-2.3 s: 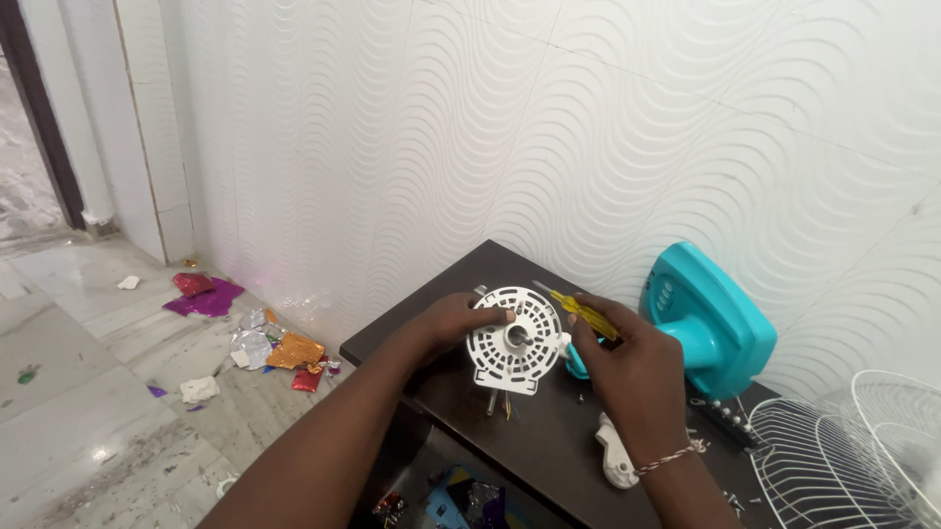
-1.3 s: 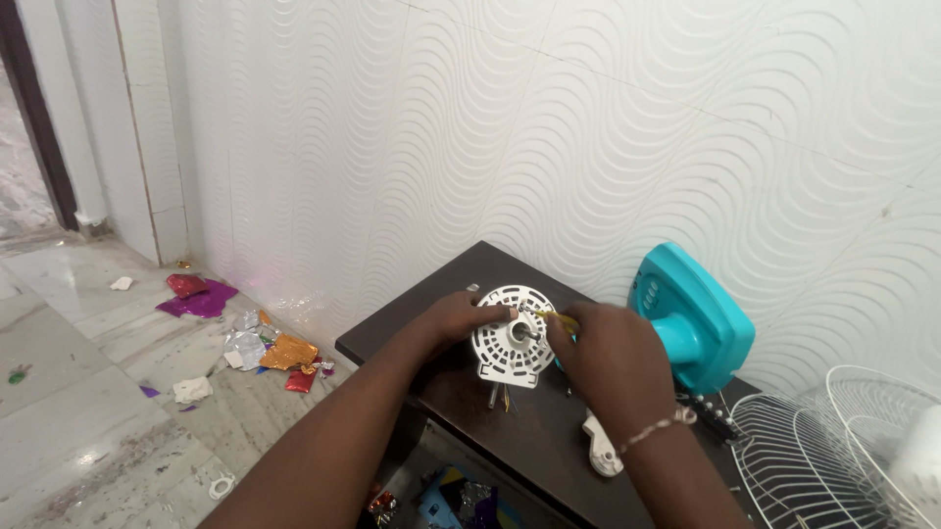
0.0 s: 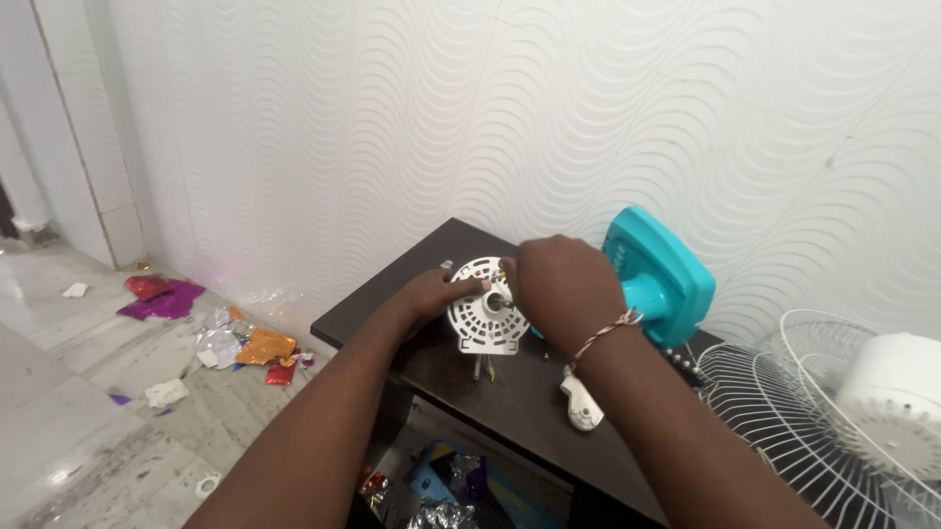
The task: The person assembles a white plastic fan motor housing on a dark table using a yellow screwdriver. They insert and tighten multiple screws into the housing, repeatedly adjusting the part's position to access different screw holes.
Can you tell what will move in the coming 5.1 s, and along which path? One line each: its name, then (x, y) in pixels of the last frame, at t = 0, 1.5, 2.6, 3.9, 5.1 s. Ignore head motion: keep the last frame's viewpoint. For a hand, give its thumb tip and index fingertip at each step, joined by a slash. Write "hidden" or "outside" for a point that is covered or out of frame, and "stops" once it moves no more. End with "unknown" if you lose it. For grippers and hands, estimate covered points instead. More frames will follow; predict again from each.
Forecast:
yellow screwdriver: hidden (519, 281) hidden (576, 272) (519, 281)
left hand: (486, 285)/(483, 295) (489, 290)/(478, 293) (489, 286)/(458, 268) (494, 289)/(474, 290) (486, 315)/(492, 277)
right hand: (509, 273)/(538, 282) (522, 286)/(539, 271) (514, 268)/(543, 282) (596, 284)/(577, 274) (526, 321)/(515, 301)

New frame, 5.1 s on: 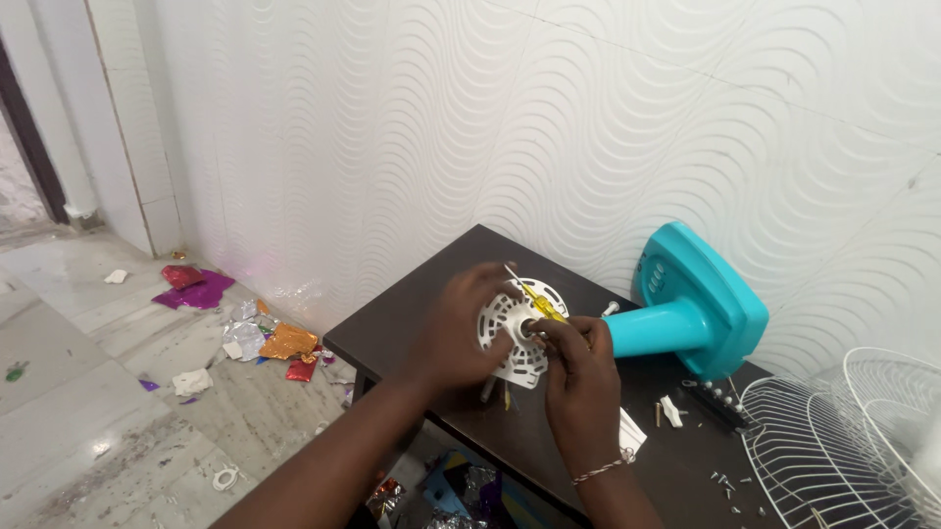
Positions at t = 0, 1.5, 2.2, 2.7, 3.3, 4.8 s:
white plastic fan motor housing: (522, 332) (529, 304) (520, 301) (525, 309) stops
yellow screwdriver: (543, 304) (667, 422) hidden hidden (637, 382) (637, 382)
small metal screw: hidden (621, 394) hidden hidden (615, 399) (568, 358)
left hand: (506, 335)/(515, 295) (544, 289)/(536, 275) (537, 273)/(523, 263) (543, 291)/(534, 277) (537, 291)/(526, 280) (538, 297)/(530, 287)
right hand: (549, 346)/(538, 324) (655, 457)/(672, 437) (616, 387)/(624, 381) (604, 393)/(616, 392) (621, 389)/(625, 382) (577, 356)/(581, 347)

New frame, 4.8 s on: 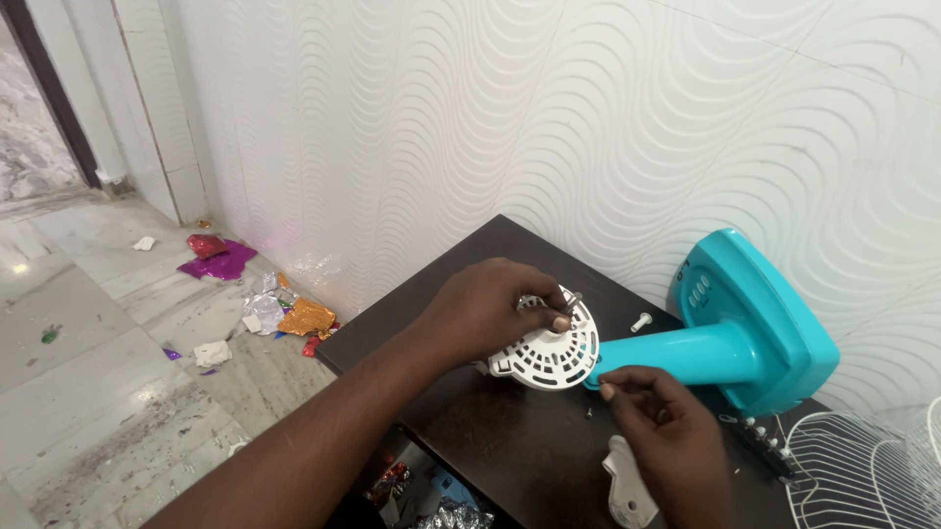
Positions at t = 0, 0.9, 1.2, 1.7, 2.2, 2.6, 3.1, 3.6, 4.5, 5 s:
white plastic fan motor housing: (548, 342) (534, 331) (535, 324) (536, 324) (539, 326) (550, 315) stops
small metal screw: (597, 386) (556, 331) (550, 320) (554, 316) (553, 317) hidden hidden hidden (551, 322) (554, 317)
left hand: (565, 329)/(556, 312) (557, 310)/(548, 294) (559, 291)/(553, 281) (561, 290)/(553, 282) (561, 289)/(557, 278) (542, 357)/(537, 283) (539, 364)/(540, 281) (538, 361)/(546, 273) (550, 337)/(559, 278) (550, 334)/(557, 280)
right hand: (608, 392)/(614, 380) (560, 334)/(571, 324) (561, 322)/(560, 315) (561, 330)/(561, 316) (559, 320)/(561, 327) (562, 315)/(565, 325) (561, 316)/(566, 323) (561, 311)/(567, 321) (560, 337)/(563, 336) (557, 325)/(564, 335)

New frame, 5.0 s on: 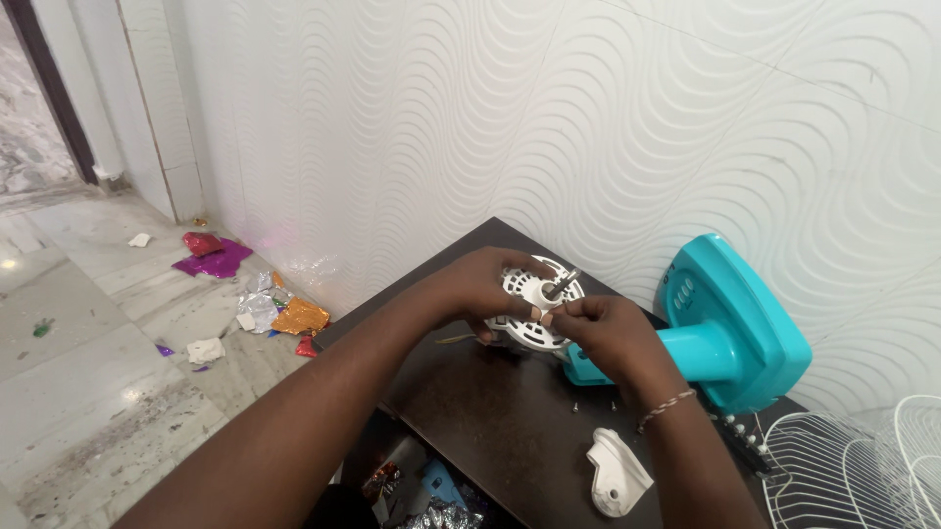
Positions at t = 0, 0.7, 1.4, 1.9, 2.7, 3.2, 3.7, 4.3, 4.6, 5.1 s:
small metal screw: (547, 313) (542, 317) (564, 301) (566, 315) (575, 312) (575, 309) (572, 315) (566, 313) (560, 313) (554, 318)
left hand: (541, 325)/(550, 276) (534, 319)/(545, 274) (532, 320)/(544, 275) (527, 318)/(532, 256) (543, 328)/(522, 258) (528, 361)/(528, 255) (518, 357)/(527, 264) (537, 279)/(507, 297) (508, 310)/(504, 293) (514, 294)/(498, 307)
right hand: (549, 319)/(556, 329) (553, 325)/(555, 327) (568, 307)/(564, 312) (567, 319)/(559, 323) (579, 315)/(568, 315) (579, 311)/(571, 311) (574, 320)/(570, 318) (569, 317)/(562, 316) (563, 317)/(561, 313) (557, 325)/(557, 320)

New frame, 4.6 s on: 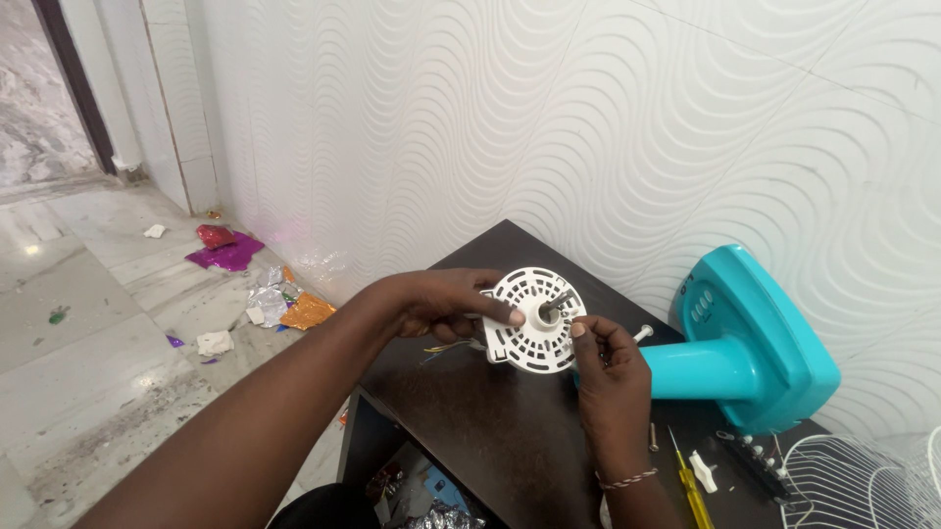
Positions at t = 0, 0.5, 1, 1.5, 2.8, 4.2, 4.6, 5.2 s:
left hand: (518, 317)/(514, 298) (526, 301)/(507, 313) (528, 310)/(511, 314) (525, 313)/(507, 315) (516, 278)/(491, 310) (501, 292)/(513, 300) (512, 310)/(511, 306) (520, 316)/(520, 308)
right hand: (576, 326)/(573, 321) (569, 334)/(569, 329) (573, 334)/(574, 330) (622, 345)/(614, 340) (589, 313)/(580, 329) (593, 315)/(591, 327) (589, 319)/(583, 326) (619, 337)/(604, 336)

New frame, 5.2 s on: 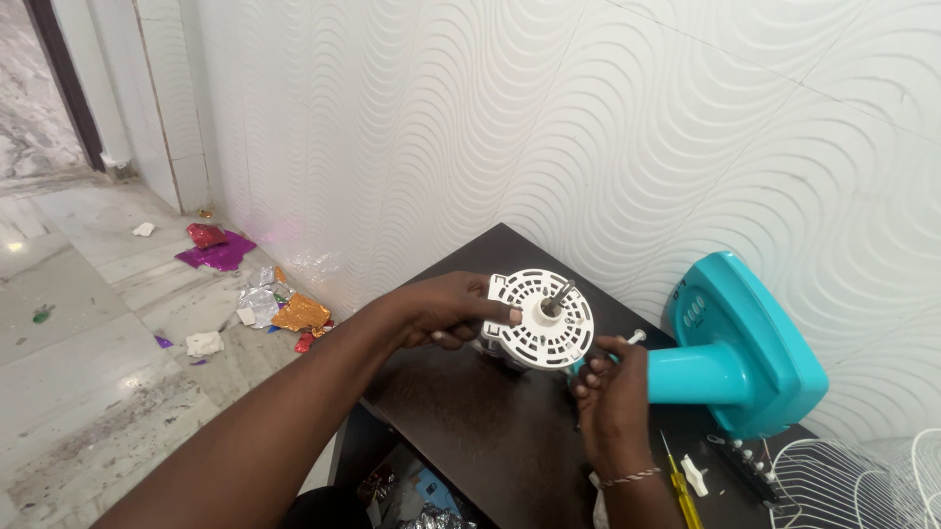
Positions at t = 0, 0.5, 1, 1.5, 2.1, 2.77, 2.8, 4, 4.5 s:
small metal screw: hidden (639, 354) (604, 330) (594, 323) (570, 324) (551, 331) (552, 331) (548, 335) hidden
right hand: (615, 341)/(600, 339) (648, 363)/(650, 355) (617, 340)/(617, 324) (604, 329)/(602, 317) (585, 321)/(573, 315) (555, 341)/(573, 321) (554, 341)/(573, 321) (554, 342)/(569, 328) (529, 382)/(578, 335)

